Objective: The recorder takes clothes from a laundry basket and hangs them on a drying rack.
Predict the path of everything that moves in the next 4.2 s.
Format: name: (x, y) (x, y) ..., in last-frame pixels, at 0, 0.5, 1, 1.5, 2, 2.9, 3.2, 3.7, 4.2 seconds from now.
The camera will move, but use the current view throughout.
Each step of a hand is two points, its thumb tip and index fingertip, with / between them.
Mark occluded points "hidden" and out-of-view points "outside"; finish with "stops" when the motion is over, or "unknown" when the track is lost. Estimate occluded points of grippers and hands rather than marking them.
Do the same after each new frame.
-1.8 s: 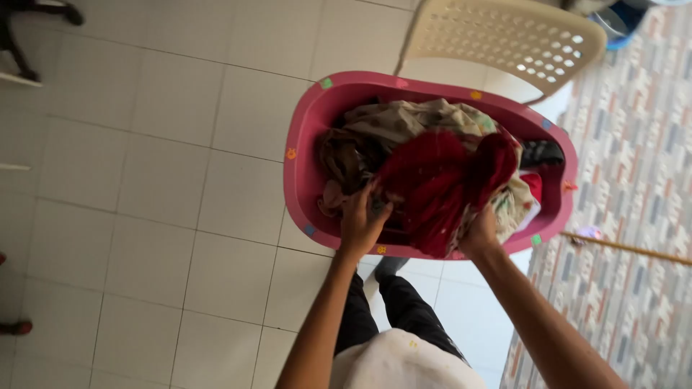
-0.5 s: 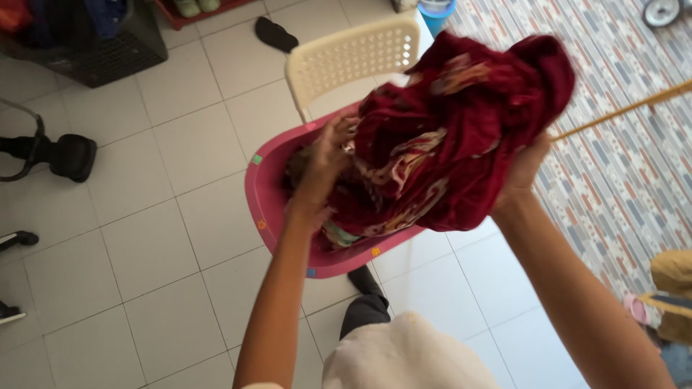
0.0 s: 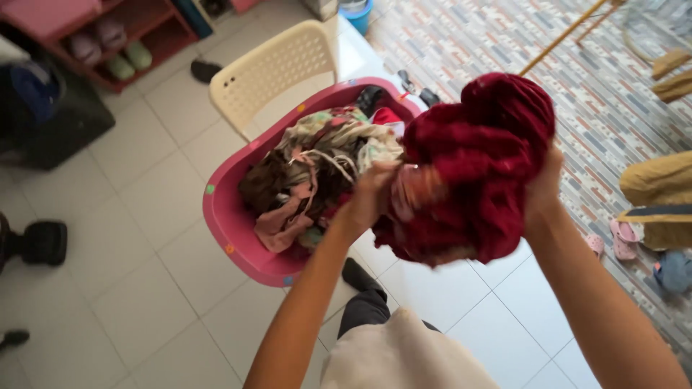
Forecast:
dark red patterned garment: (470, 173) (333, 199) (358, 206) (354, 208) (412, 230) (339, 239) (362, 223) (373, 220) (394, 221)
left hand: (392, 165)/(408, 165) (303, 143)/(309, 140) (384, 118)/(397, 131) (336, 59)/(343, 53) (347, 223)/(358, 201) (358, 222)/(366, 209) (380, 165)/(357, 180) (365, 140)/(343, 127) (349, 107)/(349, 103)
right hand: (536, 121)/(496, 115) (389, 199)/(373, 193) (374, 242)/(369, 228) (452, 264)/(435, 255) (515, 267)/(482, 212) (412, 236)/(403, 222) (433, 236)/(407, 246) (505, 276)/(497, 268) (555, 285)/(545, 268)

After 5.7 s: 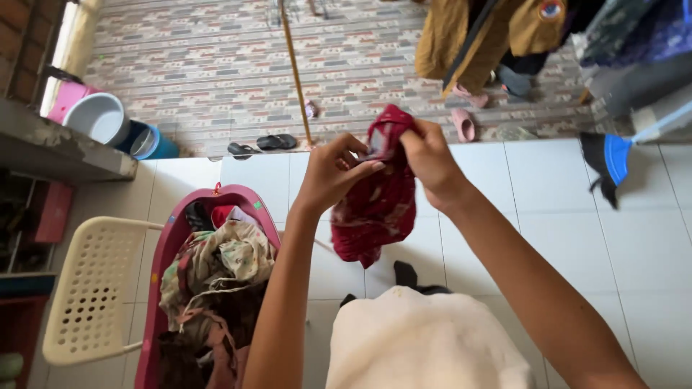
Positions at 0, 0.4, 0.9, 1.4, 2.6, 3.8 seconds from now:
dark red patterned garment: (378, 194) (409, 203) (400, 202) (391, 183) (364, 165) (373, 176)
left hand: (378, 164)/(364, 156) (408, 177)/(397, 157) (397, 162)/(375, 157) (369, 111)/(387, 121) (307, 150)/(317, 164) (356, 116)/(368, 110)
right hand: (398, 128)/(384, 139) (428, 143)/(421, 140) (425, 166)/(415, 179) (428, 150)/(441, 130) (411, 107)/(398, 111) (412, 149)/(413, 129)

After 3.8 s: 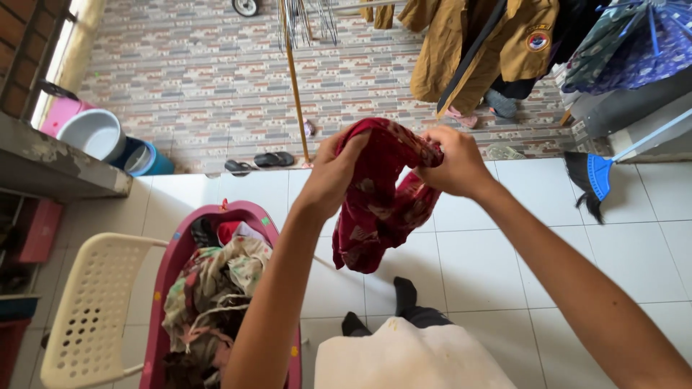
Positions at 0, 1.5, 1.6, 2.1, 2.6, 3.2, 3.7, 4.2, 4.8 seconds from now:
dark red patterned garment: (378, 192) (368, 171) (387, 169) (409, 139) (415, 154) (413, 163) (379, 175) (364, 185) (384, 192)
left hand: (364, 133)/(376, 127) (325, 138)/(303, 131) (322, 150)/(299, 150) (330, 180)/(339, 175) (379, 146)/(372, 144) (403, 130)/(405, 144) (347, 92)/(352, 112) (344, 108)/(360, 115) (370, 183)/(354, 165)
right hand: (418, 167)/(420, 147) (412, 106)/(402, 128) (423, 90)/(408, 107) (506, 48)/(490, 51) (490, 60)/(464, 65) (464, 89)/(463, 104) (422, 186)/(432, 179) (380, 178)/(377, 162) (404, 133)/(398, 138)

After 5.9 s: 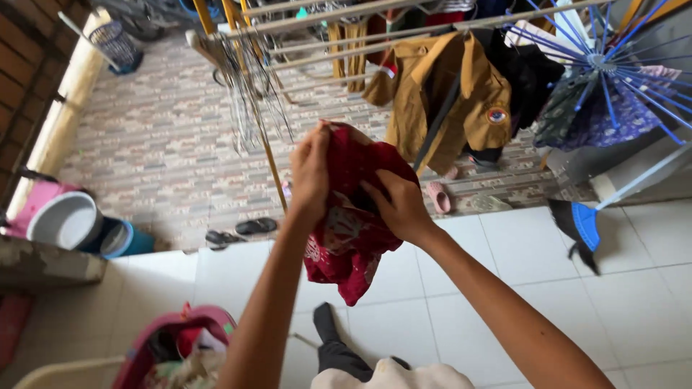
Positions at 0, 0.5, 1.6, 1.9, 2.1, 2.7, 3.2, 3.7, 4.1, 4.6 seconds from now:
dark red patterned garment: (355, 211) (387, 219) (367, 201) (383, 182) (394, 183) (381, 201) (364, 219) (408, 210) (436, 210) (380, 213)
left hand: (324, 129)/(340, 135) (391, 218)/(360, 176) (330, 213)/(298, 204) (317, 224)/(311, 221) (339, 225)/(327, 201) (364, 185)/(368, 201) (320, 173)/(333, 187) (358, 204)/(345, 195) (374, 192)/(373, 186) (377, 167)/(383, 165)
right hand: (366, 188)/(370, 178) (403, 170)/(395, 163) (400, 161)/(396, 171) (433, 126)/(417, 120) (439, 114)/(415, 111) (396, 160)/(428, 126) (406, 211)/(406, 203) (464, 169)/(457, 164) (510, 156)/(501, 150) (492, 207)/(491, 195)

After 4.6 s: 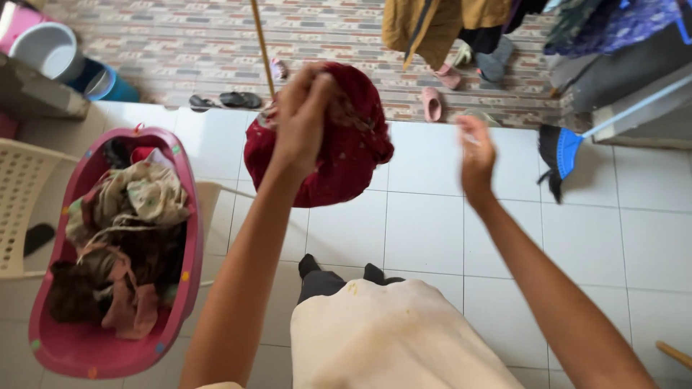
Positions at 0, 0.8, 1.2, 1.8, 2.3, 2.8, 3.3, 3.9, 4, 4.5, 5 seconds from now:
dark red patterned garment: (330, 135) (366, 167) (349, 153) (380, 158) (370, 154) (384, 152) (395, 152) (343, 127) (349, 139) (403, 169) (389, 184)
left hand: (324, 78)/(333, 76) (343, 144)/(306, 111) (265, 139)/(260, 143) (342, 102)/(355, 95) (329, 109)/(353, 115) (328, 118)/(318, 105) (337, 92)/(348, 104) (322, 62)/(329, 66) (310, 82)/(309, 91) (386, 153)/(379, 145) (313, 138)/(322, 141)
right hand: (459, 136)/(460, 121) (373, 105)/(365, 111) (444, 80)/(441, 112) (424, 96)/(432, 106) (409, 143)/(408, 135) (443, 85)/(417, 86) (437, 101)/(440, 115) (394, 134)/(388, 125) (431, 111)/(423, 110) (412, 84)/(418, 90) (440, 169)/(463, 139)

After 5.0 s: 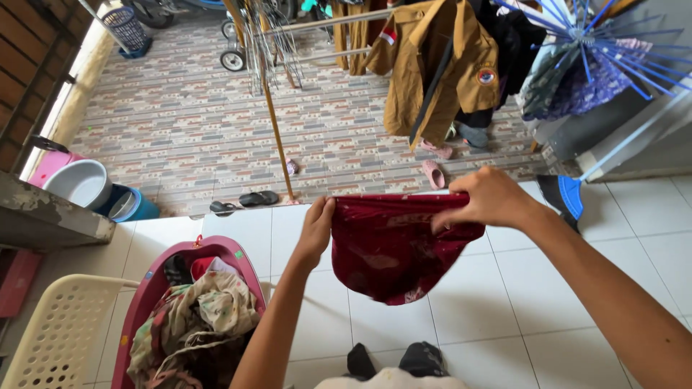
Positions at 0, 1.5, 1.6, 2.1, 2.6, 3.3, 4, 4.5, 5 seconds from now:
dark red patterned garment: (398, 243) (428, 206) (433, 201) (415, 200) (418, 180) (397, 209) (393, 215) (405, 240) (365, 236)
left hand: (333, 201)/(341, 205) (327, 191)/(337, 193) (335, 196)/(334, 197) (348, 192)/(361, 185) (358, 213)/(341, 180) (376, 188)/(388, 186) (361, 186)/(364, 196) (418, 285)/(393, 201) (358, 190)/(354, 183)
right hand: (441, 229)/(461, 205) (518, 154)/(513, 148) (535, 147)/(526, 148) (496, 133)/(469, 136) (467, 133)/(423, 134) (462, 217)/(462, 167) (406, 174)/(410, 171) (413, 177)/(405, 183) (400, 156)/(397, 177)

